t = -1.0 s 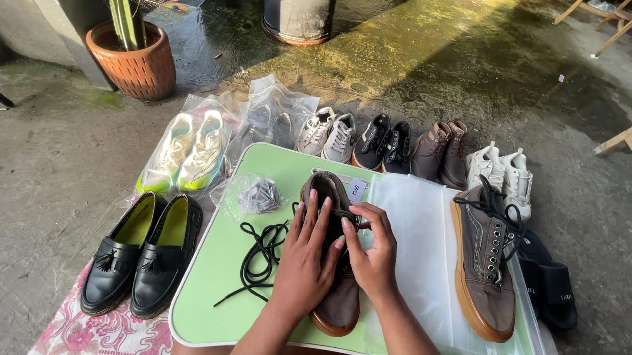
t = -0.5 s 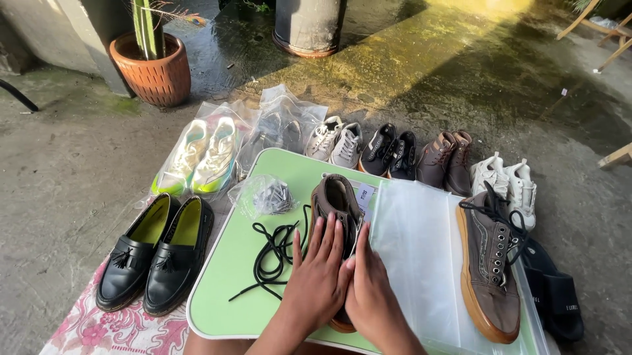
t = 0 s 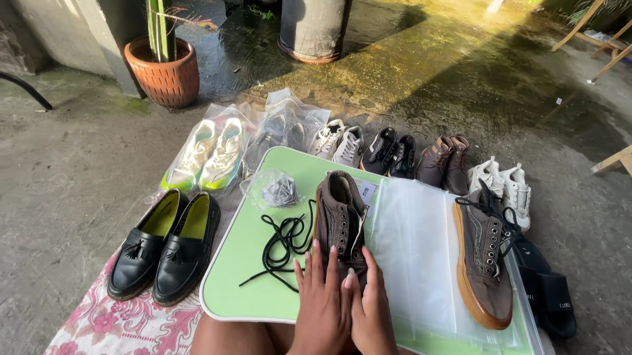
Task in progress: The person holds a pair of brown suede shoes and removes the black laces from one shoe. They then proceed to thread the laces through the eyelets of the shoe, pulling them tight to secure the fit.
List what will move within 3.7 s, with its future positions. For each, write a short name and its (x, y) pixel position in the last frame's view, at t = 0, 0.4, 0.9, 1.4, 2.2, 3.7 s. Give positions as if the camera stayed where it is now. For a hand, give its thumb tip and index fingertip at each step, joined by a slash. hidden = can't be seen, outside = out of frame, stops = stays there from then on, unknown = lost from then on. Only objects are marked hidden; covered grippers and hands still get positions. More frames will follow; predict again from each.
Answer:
loose black shoelace: (282, 243) (282, 243) (282, 243) (282, 243) (282, 243) (231, 237)
left hand: (348, 281)/(335, 248) (346, 258)/(339, 241) (330, 266)/(322, 245) (326, 269)/(324, 252) (305, 236)/(302, 217) (176, 221)/(188, 226)
right hand: (351, 276)/(364, 249) (366, 273)/(386, 235) (354, 281)/(383, 238) (347, 280)/(371, 247) (349, 256)/(344, 236) (364, 251)/(360, 226)

